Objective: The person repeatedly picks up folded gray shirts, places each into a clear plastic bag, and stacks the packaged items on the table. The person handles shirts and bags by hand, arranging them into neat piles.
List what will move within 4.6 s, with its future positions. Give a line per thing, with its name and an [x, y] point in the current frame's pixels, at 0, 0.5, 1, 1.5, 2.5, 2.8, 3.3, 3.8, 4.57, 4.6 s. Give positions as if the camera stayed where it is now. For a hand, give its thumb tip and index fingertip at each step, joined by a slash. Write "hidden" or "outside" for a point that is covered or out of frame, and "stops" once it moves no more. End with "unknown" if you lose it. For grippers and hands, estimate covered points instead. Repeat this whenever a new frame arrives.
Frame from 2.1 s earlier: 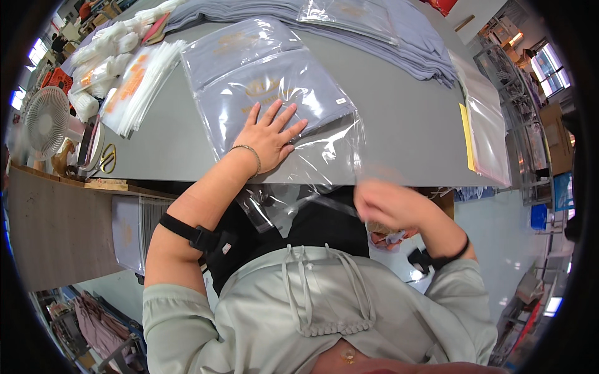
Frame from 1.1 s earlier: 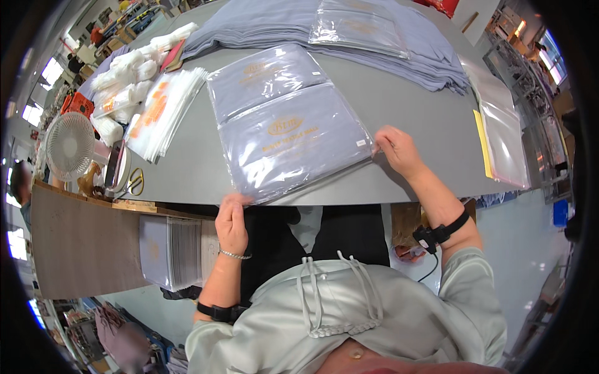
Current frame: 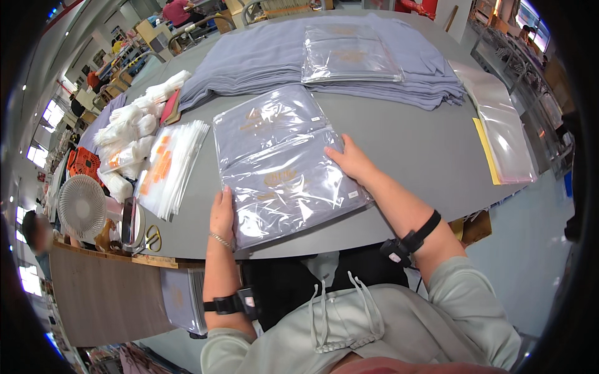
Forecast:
large clear bag filled with gray shirts: [281, 161] [313, 76] [348, 53] stops
large clear plastic bag: hidden hidden hidden hidden [502, 124] [415, 181] [308, 175] [299, 183] [300, 155] [300, 155]
bundle of wrapped folded gray shirts: [177, 297] [177, 297] [177, 297] [177, 297] [177, 297] [177, 297] [177, 297] [177, 297] [191, 294] [191, 294]
left hand: [229, 191]/[230, 191] [207, 82]/[233, 70] [301, 71]/[297, 62] [291, 76]/[281, 69] [299, 169]/[307, 166] [364, 138]/[367, 149] [223, 163]/[223, 164] [179, 219]/[172, 210] [188, 323]/[193, 325] [188, 322]/[192, 324]
right hand: [328, 149]/[334, 138] [378, 11]/[371, 7] [383, 52]/[389, 52] [413, 60]/[418, 60] [504, 129]/[498, 126] [397, 241]/[399, 242] [327, 232]/[317, 207] [321, 217]/[304, 188] [325, 191]/[309, 166] [326, 190]/[311, 166]

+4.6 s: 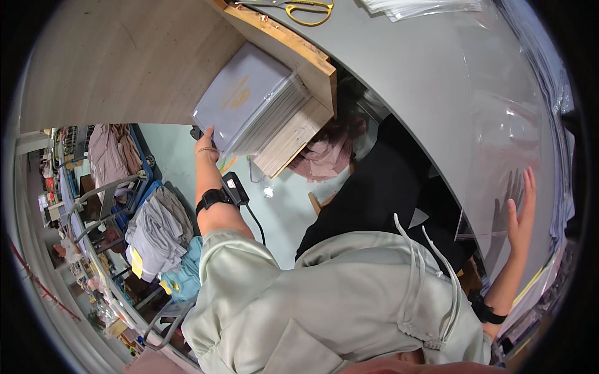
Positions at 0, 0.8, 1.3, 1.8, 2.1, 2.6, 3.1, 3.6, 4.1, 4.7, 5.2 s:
large clear plastic bag: [501, 131] [501, 131] [501, 131] [501, 131] [501, 131] [501, 131] [486, 124] [490, 131] [499, 125] [501, 99] [510, 108]
bundle of wrapped folded gray shirts: [241, 96] [195, 106] [411, 261] [458, 256] [511, 239] [508, 247] [485, 249] [475, 256] [483, 236] [506, 193] [506, 194]
left hand: [210, 125]/[213, 128] [167, 214]/[155, 180] [342, 310]/[350, 296] [429, 367]/[506, 322] [543, 282]/[559, 254] [559, 226]/[569, 200] [476, 211]/[486, 191] [489, 210]/[494, 196] [504, 196]/[521, 182] [474, 187]/[484, 179] [488, 192]/[497, 191]
right hand: [512, 198]/[525, 171] [378, 207]/[431, 132] [481, 264]/[496, 277] [475, 284]/[518, 254] [512, 287]/[532, 254] [515, 284]/[521, 266] [497, 282]/[496, 271] [491, 289]/[491, 275] [503, 269]/[500, 256] [526, 231]/[518, 222] [521, 231]/[516, 226]

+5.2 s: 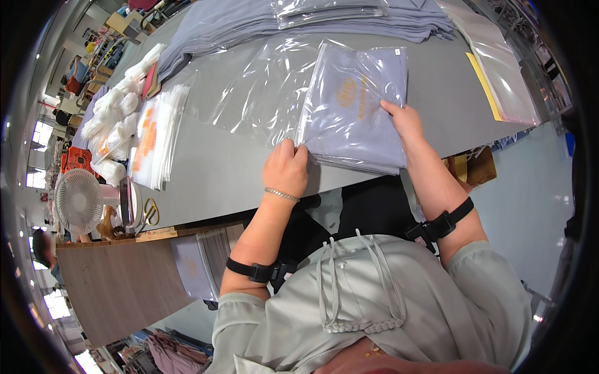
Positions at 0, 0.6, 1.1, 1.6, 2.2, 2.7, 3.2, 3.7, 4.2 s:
large clear plastic bag: [262, 92] [255, 90] [244, 92] [247, 94] [245, 101] [228, 119] [248, 106] [282, 124] [270, 126]
bundle of wrapped folded gray shirts: [356, 106] [353, 101] [345, 100] [324, 107] [309, 122] [298, 132] [301, 113] [286, 106] [261, 108]
left hand: [299, 156]/[302, 146] [294, 148]/[291, 150] [328, 159]/[331, 163] [309, 163]/[318, 161] [335, 86]/[331, 77] [317, 94]/[313, 90] [350, 203]/[340, 182] [366, 209]/[350, 176] [351, 208]/[340, 177]
right hand: [382, 102]/[383, 104] [381, 97]/[380, 103] [370, 96]/[362, 103] [353, 101]/[340, 107] [319, 136]/[316, 134] [308, 152]/[305, 149] [322, 113]/[314, 114] [301, 111]/[296, 112] [279, 112]/[278, 116]

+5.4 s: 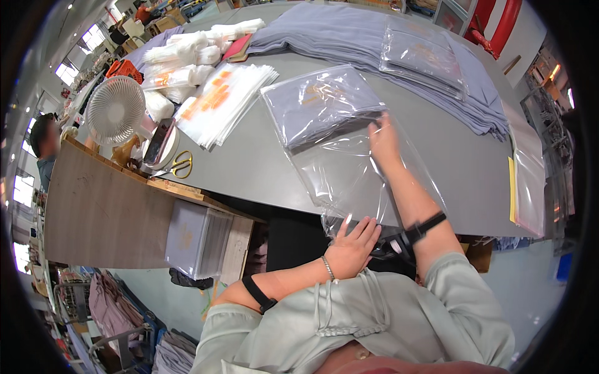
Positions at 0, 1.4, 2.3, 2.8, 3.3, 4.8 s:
large clear plastic bag: [344, 154] [339, 151] [357, 159] [355, 153] [358, 148] [358, 148]
bundle of wrapped folded gray shirts: [321, 105] [317, 103] [328, 99] [323, 94] [330, 95] [321, 96]
bundle of wrapped folded gray shirts: [187, 237] [187, 237] [187, 237] hidden hidden [203, 235]
left hand: [369, 258]/[377, 228] [363, 246]/[368, 210] [326, 87]/[319, 75] [307, 95]/[300, 85] unknown
right hand: [367, 126]/[371, 109] [359, 127]/[368, 115] [388, 156]/[391, 138] [357, 100]/[357, 97] [365, 120]/[367, 116] [470, 155]/[465, 156]

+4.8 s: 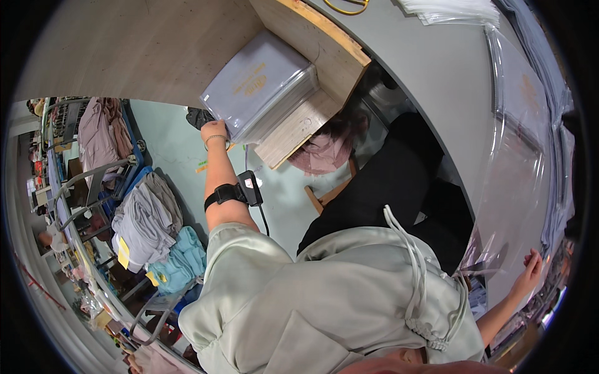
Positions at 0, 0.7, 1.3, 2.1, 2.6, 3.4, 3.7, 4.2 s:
bundle of wrapped folded gray shirts: [255, 82] [252, 83] [245, 77] [249, 82] [229, 76] [441, 273] [484, 287] [492, 249]
left hand: [222, 119]/[220, 123] [222, 107]/[222, 109] [209, 93]/[213, 93] [221, 96]/[209, 101] [190, 143]/[187, 105] [388, 360]/[410, 358] [483, 356]/[526, 338] [538, 247]/[544, 230]
right hand: [535, 256]/[532, 250] [532, 262]/[530, 256] [527, 264]/[524, 258] [523, 271]/[521, 265] [451, 216]/[486, 173] [502, 298]/[504, 311] [507, 301]/[548, 277] [499, 281]/[502, 269]

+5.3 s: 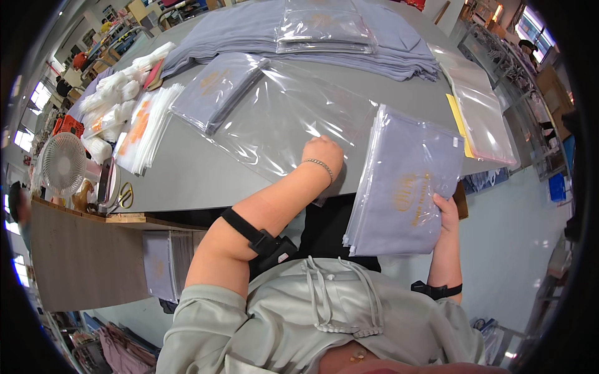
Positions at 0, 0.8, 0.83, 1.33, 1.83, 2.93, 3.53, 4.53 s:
large clear plastic bag: [281, 117] [272, 109] [271, 111] [273, 115] [270, 113] [262, 123] stops
bundle of wrapped folded gray shirts: [407, 182] [372, 152] [372, 148] [362, 140] [358, 143] [353, 145] [348, 145] [351, 134]
left hand: [330, 162]/[324, 154] [314, 171]/[307, 137] [312, 176]/[302, 142] [305, 179]/[301, 174] [294, 177]/[290, 172] [305, 180]/[311, 187] [298, 188]/[293, 194] [292, 182]/[284, 185]
right hand: [433, 195]/[428, 179] [400, 145]/[389, 150] [400, 140]/[388, 145] [392, 134]/[385, 136] [397, 135]/[390, 139] [378, 176]/[375, 169] [358, 191]/[358, 157] [329, 191]/[308, 167]

